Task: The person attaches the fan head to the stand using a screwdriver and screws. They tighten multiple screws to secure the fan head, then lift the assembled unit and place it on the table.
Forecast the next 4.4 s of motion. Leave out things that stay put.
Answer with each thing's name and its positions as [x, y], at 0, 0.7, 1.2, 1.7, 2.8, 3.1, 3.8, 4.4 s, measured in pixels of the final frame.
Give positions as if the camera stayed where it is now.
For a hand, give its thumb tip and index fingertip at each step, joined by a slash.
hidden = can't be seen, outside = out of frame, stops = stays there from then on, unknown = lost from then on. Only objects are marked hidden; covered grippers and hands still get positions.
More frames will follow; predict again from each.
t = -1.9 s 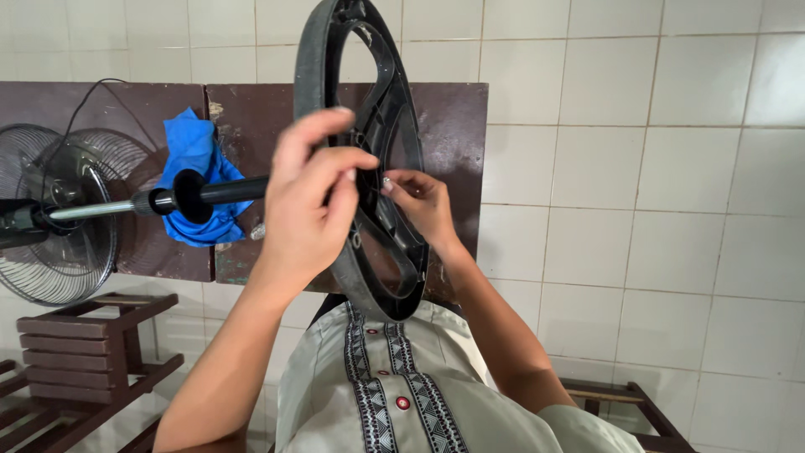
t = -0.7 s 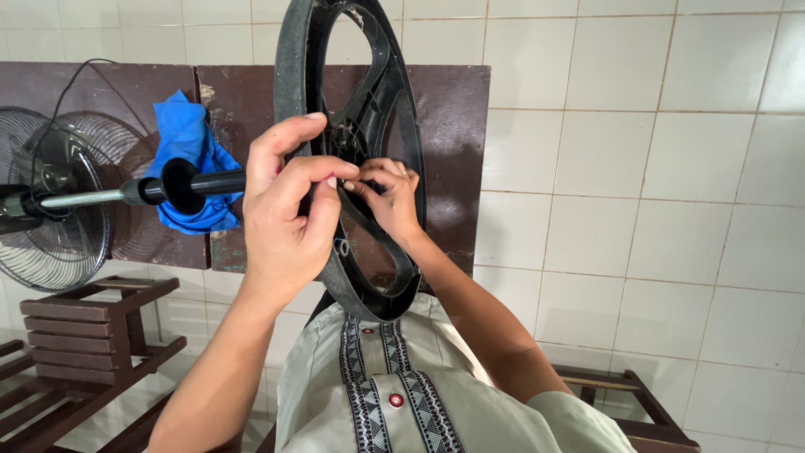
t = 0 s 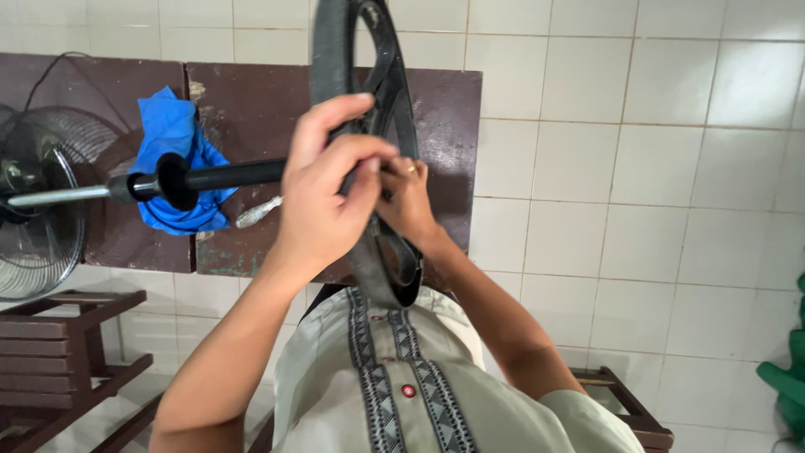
black pedestal fan: [214, 177] [237, 166] [258, 168] [246, 161] [235, 173] stops
small silver screw: hidden [341, 234] hidden hidden [412, 157] stops
left hand: [370, 162]/[384, 149] [321, 164]/[326, 151] [414, 221]/[428, 216] [384, 215]/[391, 206] [406, 157]/[406, 145] stops
right hand: [371, 195]/[368, 175] [441, 164]/[437, 163] [463, 158]/[449, 168] [461, 157]/[440, 158] [410, 170]/[425, 165] [410, 171]/[423, 166] [411, 169]/[427, 161] [412, 167]/[428, 158]

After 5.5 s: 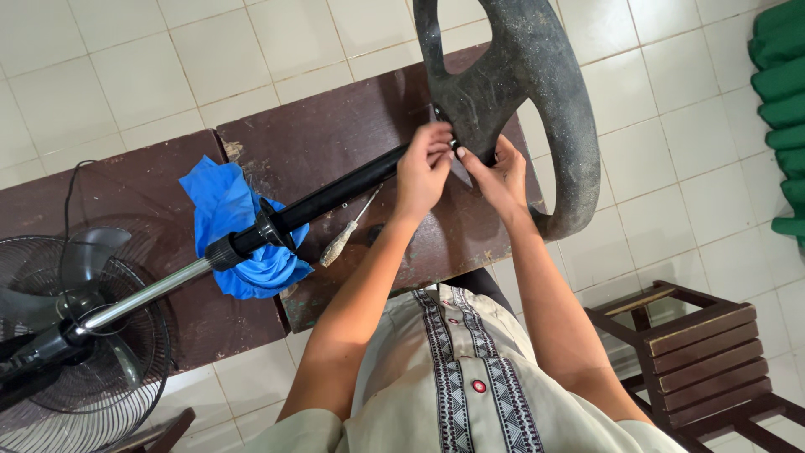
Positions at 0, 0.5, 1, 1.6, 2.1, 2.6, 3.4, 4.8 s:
clear-handled screwdriver: [351, 226] [351, 226] [351, 226] [351, 226] [351, 226] [351, 226] [376, 207] [387, 173]
left hand: [451, 147]/[446, 132] [449, 140]/[448, 139] [452, 143]/[449, 136] [449, 139]/[448, 137] [454, 138]/[453, 132] [423, 172]/[424, 152] [362, 227]/[359, 216] [367, 192]/[378, 178]

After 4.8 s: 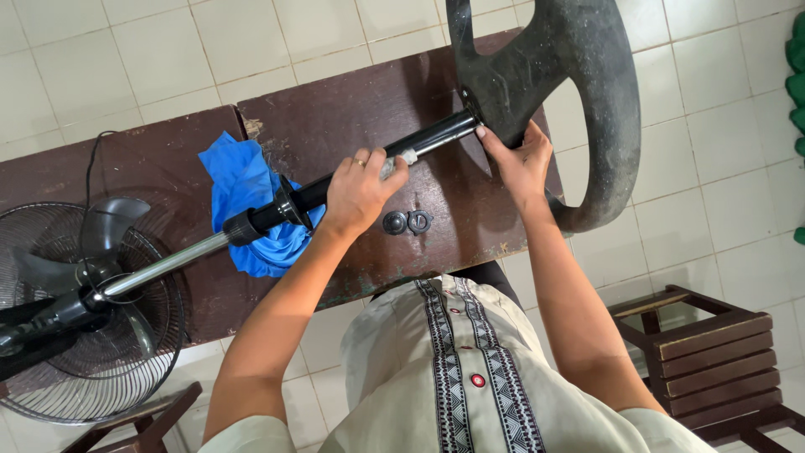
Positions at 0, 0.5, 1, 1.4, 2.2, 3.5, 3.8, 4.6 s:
left hand: [388, 176]/[400, 162] [401, 178]/[398, 166] [394, 178]/[390, 162] [392, 180]/[393, 159] [395, 180]/[393, 161] [409, 168]/[394, 157] [402, 166]/[395, 151] [412, 162]/[405, 156]

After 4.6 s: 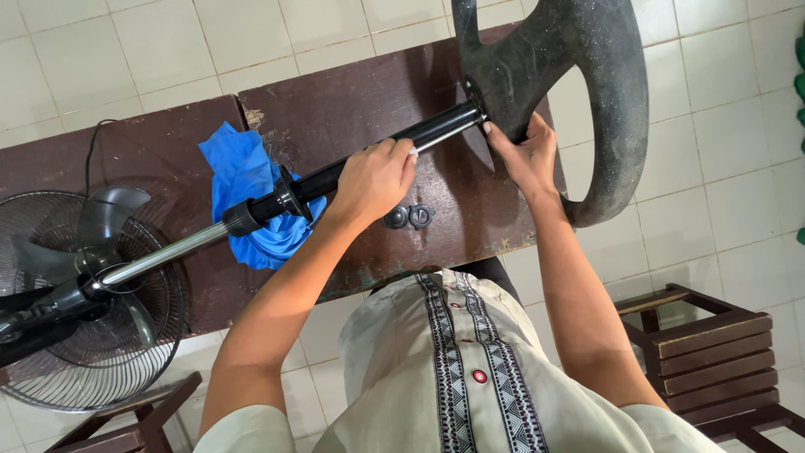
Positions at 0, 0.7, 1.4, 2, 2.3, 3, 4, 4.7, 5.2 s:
left hand: [415, 155]/[408, 148] [410, 152]/[411, 143] [413, 165]/[413, 148] [408, 162]/[402, 146] [411, 166]/[405, 154] [402, 169]/[400, 150] [401, 167]/[397, 148] [405, 161]/[396, 151] [406, 161]/[397, 148]

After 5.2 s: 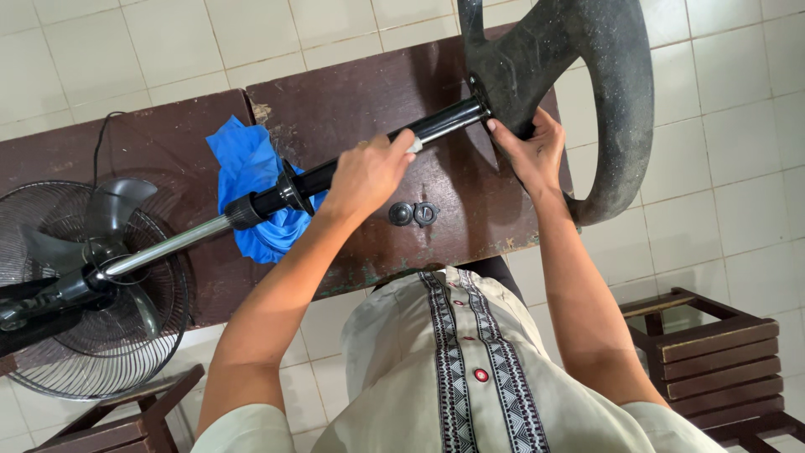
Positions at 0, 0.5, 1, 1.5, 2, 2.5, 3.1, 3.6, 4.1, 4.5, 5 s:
black pedestal fan: [312, 180] [312, 180] [310, 183] [311, 183] [312, 183] [313, 182] [314, 180] [312, 183] [312, 182] [285, 194] [312, 184]
left hand: [412, 157]/[403, 144] [409, 157]/[399, 145] [396, 154]/[399, 142] [402, 153]/[396, 150] [414, 152]/[401, 153] [417, 153]/[407, 146] [412, 147]/[402, 135] [426, 155]/[412, 142] [401, 152]/[407, 130] [420, 152]/[410, 161] [412, 155]/[404, 139]

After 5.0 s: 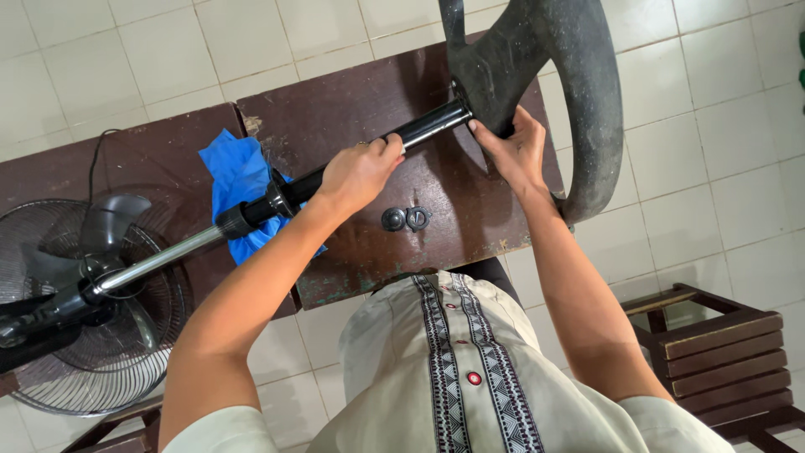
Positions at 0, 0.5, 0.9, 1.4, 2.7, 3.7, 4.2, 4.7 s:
black pedestal fan: [301, 190] [281, 197] [299, 190] [300, 187] [396, 144] [496, 93] [487, 80] [486, 79]
clear-handled screwdriver: [401, 148] [397, 140] [395, 141] [355, 223] [403, 208] [403, 208] hidden hidden
small metal nut: hidden hidden hidden [358, 186] [526, 188] [453, 163] [449, 179] [451, 178]
left hand: [402, 158]/[393, 142] [405, 148]/[385, 146] [401, 150]/[381, 143] [362, 224]/[351, 224] [561, 187]/[564, 166] [628, 36]/[626, 5] [606, 46]/[603, 24] [603, 50]/[601, 26]
right hand: [473, 121]/[485, 111] [472, 120]/[481, 110] [471, 120]/[483, 110] [470, 126]/[500, 97] [552, 194]/[572, 177] [497, 144]/[489, 135] [484, 155]/[479, 150] [485, 155]/[479, 150]

